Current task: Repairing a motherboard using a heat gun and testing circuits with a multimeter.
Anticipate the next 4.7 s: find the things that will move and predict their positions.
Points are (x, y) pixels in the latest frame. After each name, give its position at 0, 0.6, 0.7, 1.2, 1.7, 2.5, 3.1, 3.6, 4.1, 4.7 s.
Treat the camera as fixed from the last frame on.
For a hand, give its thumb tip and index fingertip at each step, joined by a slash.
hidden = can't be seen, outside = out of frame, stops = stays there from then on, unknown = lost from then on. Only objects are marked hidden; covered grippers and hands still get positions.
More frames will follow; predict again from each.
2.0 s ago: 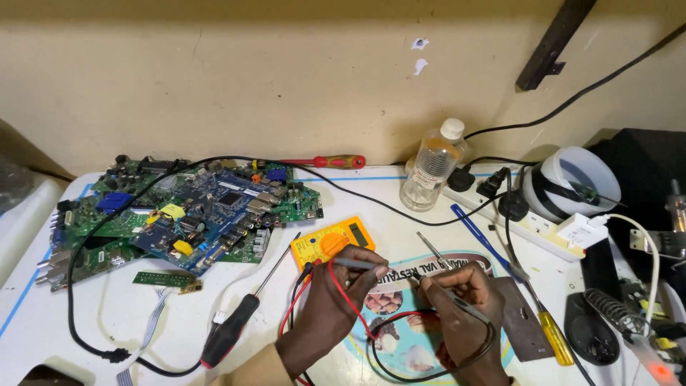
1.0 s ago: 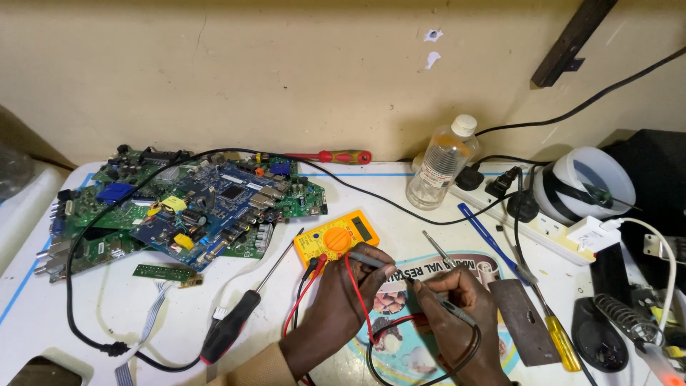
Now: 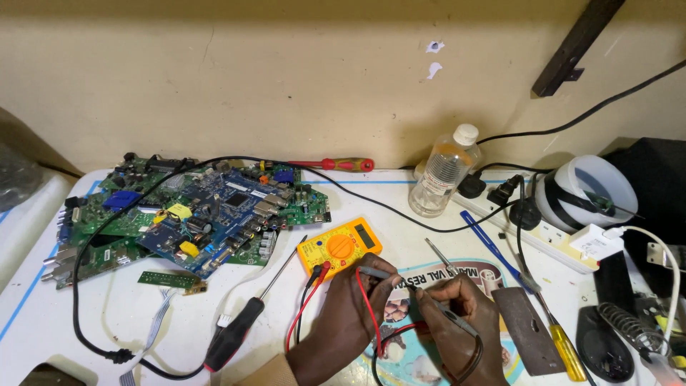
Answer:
left hand: (395, 274)/(392, 280) (391, 279)/(391, 279) (393, 279)/(392, 280) (392, 280)/(390, 283) (393, 279)/(391, 281) (393, 278)/(392, 279) (393, 279)/(391, 280) (393, 278)/(391, 280) (393, 280)/(392, 280) (393, 279)/(398, 266)
right hand: (420, 292)/(428, 303) (420, 291)/(425, 301) (417, 291)/(420, 300) (412, 296)/(416, 303) (421, 289)/(428, 303) (420, 288)/(424, 301) (420, 288)/(425, 303) (419, 289)/(424, 301) (420, 291)/(424, 301) (420, 289)/(424, 285)

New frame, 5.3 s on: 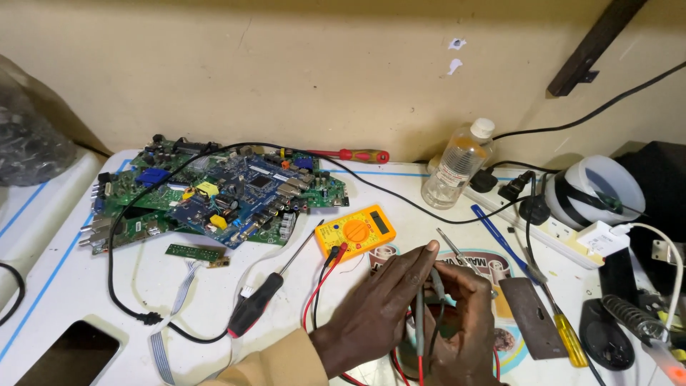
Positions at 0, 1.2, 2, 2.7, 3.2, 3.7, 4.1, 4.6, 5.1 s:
red-lead multimeter probe: (419, 302) (502, 264) (437, 284) (456, 261) (450, 259) (454, 261) (482, 271) (455, 254) (423, 236)
black-lead multimeter probe: (436, 282) (383, 246) (387, 246) (439, 284) (435, 281) (429, 266) (441, 264) (433, 250) (475, 294)
left hand: (410, 299)/(433, 248) (394, 250)/(408, 238) (389, 257)/(399, 223) (444, 330)/(450, 292) (439, 323)/(467, 314) (435, 339)/(465, 337) (449, 344)/(455, 344) (439, 332)/(453, 320) (417, 287)/(437, 272)
right hand: (419, 302)/(442, 267) (508, 256)/(508, 235) (441, 284)/(432, 249) (446, 318)/(451, 269) (428, 311)/(439, 277) (461, 294)/(426, 279) (452, 291)/(471, 277) (465, 304)/(438, 279) (484, 297)/(482, 261)

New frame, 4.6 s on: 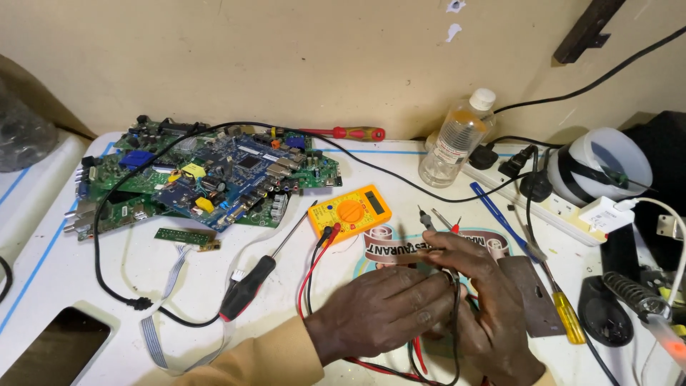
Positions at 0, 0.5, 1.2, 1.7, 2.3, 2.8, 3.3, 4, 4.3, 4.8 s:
red-lead multimeter probe: (454, 233) (420, 214) (538, 260) (546, 259) (631, 257) (590, 254) (552, 256) (592, 247) (559, 244) (460, 288)
black-lead multimeter probe: (431, 228) (475, 274) (488, 236) (501, 231) (473, 303) (478, 293) (480, 281) (514, 273) (439, 188) (431, 284)
left hand: (436, 313)/(451, 300) (414, 267)/(434, 251) (482, 384)/(491, 331) (447, 343)/(466, 336) (394, 291)/(409, 290) (423, 367)/(438, 356) (487, 342)/(479, 335) (447, 259)/(444, 266) (416, 219)/(412, 226) (451, 289)/(463, 236)
right hand: (464, 284)/(436, 258) (485, 276)/(483, 239) (497, 247)/(521, 235) (507, 242)/(525, 229) (612, 228)/(616, 238) (595, 225)/(534, 221) (570, 227)/(514, 234) (612, 233)/(572, 230) (520, 243)/(534, 207) (445, 282)/(433, 257)

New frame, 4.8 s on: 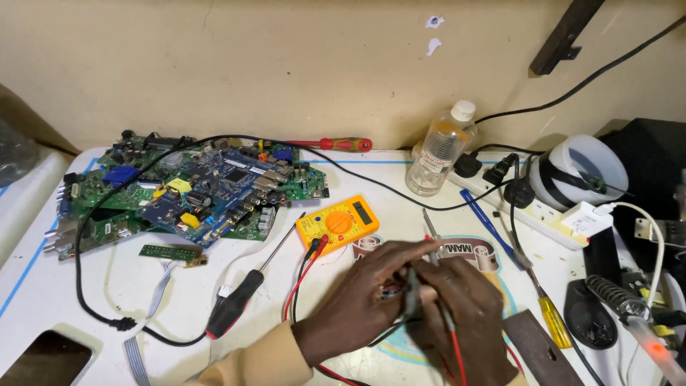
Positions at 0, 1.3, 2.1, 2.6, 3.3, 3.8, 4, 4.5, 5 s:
red-lead multimeter probe: (439, 289) (455, 270) (450, 266) (446, 267) stops
black-lead multimeter probe: (412, 287) (369, 233) (374, 239) (378, 242) (374, 237) stops
left hand: (429, 291)/(441, 238) (386, 237)/(390, 249) (391, 240)/(387, 260) (392, 245)/(395, 249) (390, 239)/(385, 258) (388, 237)/(376, 261) (387, 238)/(379, 262) (386, 238)/(383, 257) (385, 240)/(387, 249)
right hand: (425, 285)/(414, 260) (430, 260)/(430, 260) (425, 258)/(419, 256) (423, 259)/(417, 256) stops

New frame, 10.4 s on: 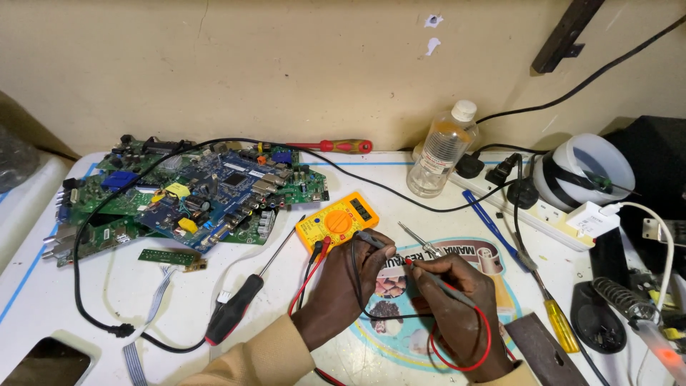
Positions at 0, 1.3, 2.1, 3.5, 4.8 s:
red-lead multimeter probe: (445, 286) (446, 284) (514, 258) (464, 281) (463, 278)
black-lead multimeter probe: (371, 240) (374, 242) (369, 237) (383, 248) (390, 249)
tiny black electronic component: hidden hidden (465, 288) (416, 259) (416, 259)
left hand: (389, 244)/(389, 260) (390, 248)/(390, 256) (387, 242)/(390, 250) (401, 253)/(405, 262) (403, 257)/(406, 266)
right hand: (417, 270)/(414, 268) (421, 268)/(417, 267) (504, 264)/(491, 244) (438, 271)/(433, 268) (439, 267)/(432, 266)

